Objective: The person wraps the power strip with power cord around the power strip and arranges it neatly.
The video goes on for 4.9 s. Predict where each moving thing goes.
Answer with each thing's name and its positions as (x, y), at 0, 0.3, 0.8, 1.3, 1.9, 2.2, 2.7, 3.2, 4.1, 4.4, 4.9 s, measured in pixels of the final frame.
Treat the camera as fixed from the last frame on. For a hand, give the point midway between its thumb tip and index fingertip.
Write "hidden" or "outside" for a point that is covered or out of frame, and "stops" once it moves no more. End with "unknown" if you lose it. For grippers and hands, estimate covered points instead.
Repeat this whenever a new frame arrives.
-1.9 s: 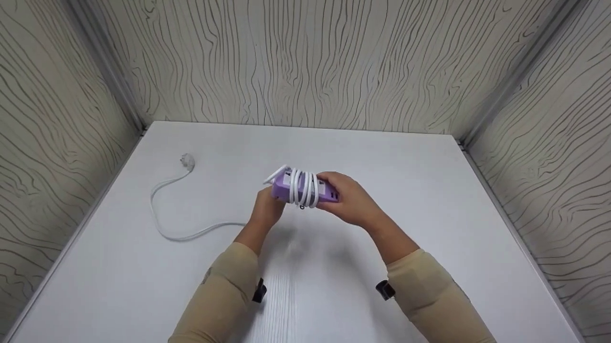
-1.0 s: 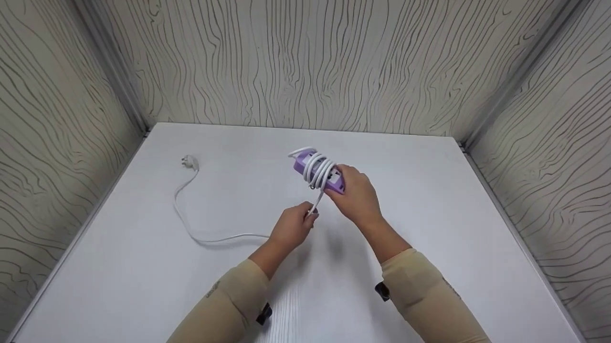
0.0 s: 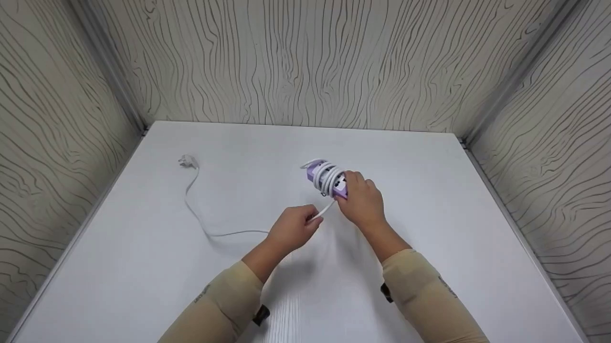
purple power strip with white cord: (327, 179) (328, 184) (330, 186) (338, 186) (335, 195) (329, 205) (319, 222) (320, 221) (315, 188) (317, 174) (319, 157)
left hand: (328, 229) (325, 228) (320, 229) (313, 227) (311, 208) (309, 192) (302, 177) (298, 170) (307, 177) (308, 190) (325, 194)
right hand: (348, 193) (350, 197) (354, 201) (363, 202) (361, 208) (353, 213) (342, 226) (338, 225) (334, 198) (338, 185) (339, 174)

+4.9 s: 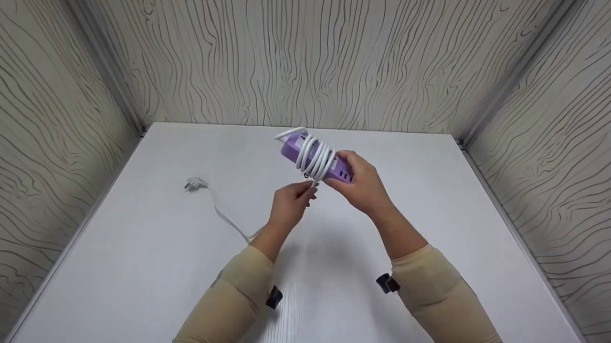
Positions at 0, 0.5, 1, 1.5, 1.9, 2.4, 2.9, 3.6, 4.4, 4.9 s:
purple power strip with white cord: (317, 158) (322, 158) (336, 153) (360, 153) (361, 156) (357, 169) (345, 181) (323, 213) (312, 239) (318, 234)
left hand: (323, 195) (324, 203) (320, 215) (311, 218) (306, 224) (311, 218) (316, 206) (318, 189) (306, 175) (296, 172)
right hand: (337, 175) (343, 176) (356, 172) (378, 172) (380, 175) (378, 189) (369, 199) (349, 221) (334, 238) (339, 236)

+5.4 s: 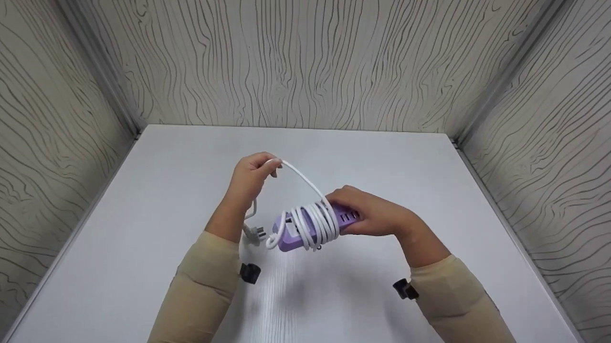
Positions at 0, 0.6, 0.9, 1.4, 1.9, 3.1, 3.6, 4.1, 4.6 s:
purple power strip with white cord: (314, 226) (319, 197) (317, 173) (314, 148) (310, 137) (343, 135) (349, 146) (348, 149) (347, 151)
left hand: (288, 172) (295, 172) (300, 175) (310, 178) (322, 176) (324, 208) (321, 218) (323, 227) (322, 229)
right hand: (335, 227) (341, 204) (340, 184) (338, 164) (337, 156) (367, 156) (370, 166) stops

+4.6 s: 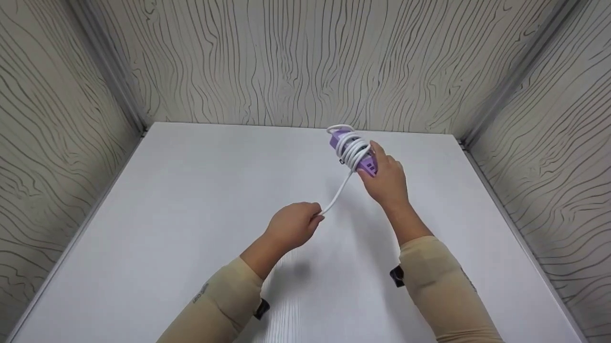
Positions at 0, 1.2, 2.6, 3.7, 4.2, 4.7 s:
purple power strip with white cord: (353, 151) (355, 150) (317, 217) (313, 224) (306, 205) (300, 188)
left hand: (327, 229) (330, 240) (314, 191) (309, 192) (315, 196) unknown
right hand: (373, 164) (374, 168) (339, 222) (332, 229) (328, 214) (329, 199)

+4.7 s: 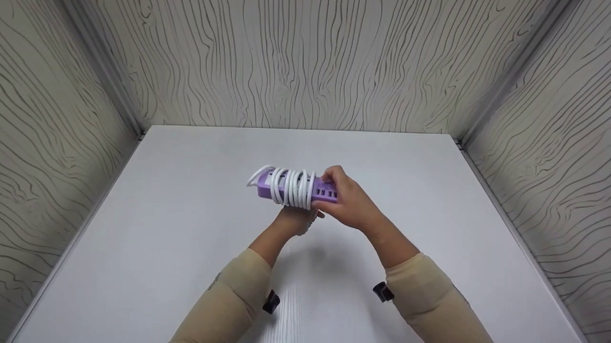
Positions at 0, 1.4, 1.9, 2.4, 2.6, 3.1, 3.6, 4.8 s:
purple power strip with white cord: (297, 189) (307, 195) (305, 209) stops
right hand: (325, 200) (331, 209) (327, 221) (332, 219) (334, 218) (333, 220) (329, 223) (321, 238)

